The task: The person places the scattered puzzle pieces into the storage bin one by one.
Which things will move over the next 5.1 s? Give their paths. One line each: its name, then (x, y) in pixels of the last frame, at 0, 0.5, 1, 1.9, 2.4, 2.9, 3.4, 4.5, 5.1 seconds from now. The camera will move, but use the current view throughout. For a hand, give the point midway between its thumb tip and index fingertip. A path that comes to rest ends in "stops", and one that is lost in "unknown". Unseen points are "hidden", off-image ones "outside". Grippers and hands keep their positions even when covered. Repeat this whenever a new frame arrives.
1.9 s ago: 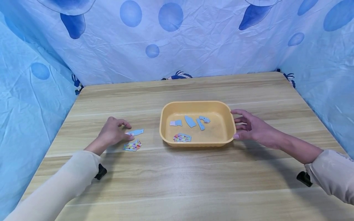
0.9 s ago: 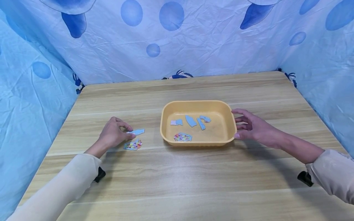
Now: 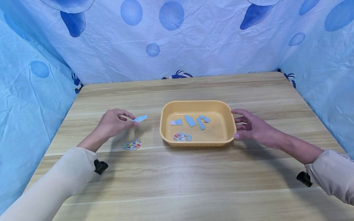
long light blue puzzle piece: (139, 119) (152, 117) (157, 116) (180, 115) (191, 121) (201, 131) (204, 140) (200, 139) (200, 139)
left hand: (132, 122) (144, 120) (148, 119) (172, 118) (185, 125) (193, 134) (196, 137) (184, 129) (171, 121)

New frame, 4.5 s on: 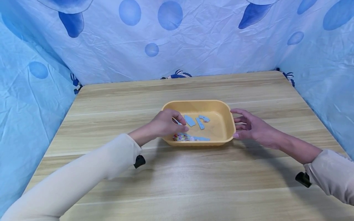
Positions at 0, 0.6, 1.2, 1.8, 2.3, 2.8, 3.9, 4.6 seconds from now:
multicolored patterned puzzle piece: (133, 145) (133, 145) (133, 145) (133, 145) (133, 145) (132, 145) (136, 141) (139, 132)
left hand: (183, 129) (170, 121) (150, 120) (138, 134) (135, 142) (132, 147) (135, 144) (139, 133)

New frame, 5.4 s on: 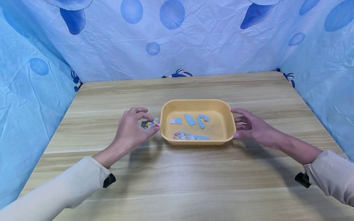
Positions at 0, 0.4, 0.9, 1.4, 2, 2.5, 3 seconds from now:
multicolored patterned puzzle piece: (150, 124) (160, 123) (178, 115) (198, 119) (210, 127) (216, 132) (217, 137)
left hand: (151, 126) (162, 125) (179, 118) (198, 122) (206, 130) (212, 136) (215, 136)

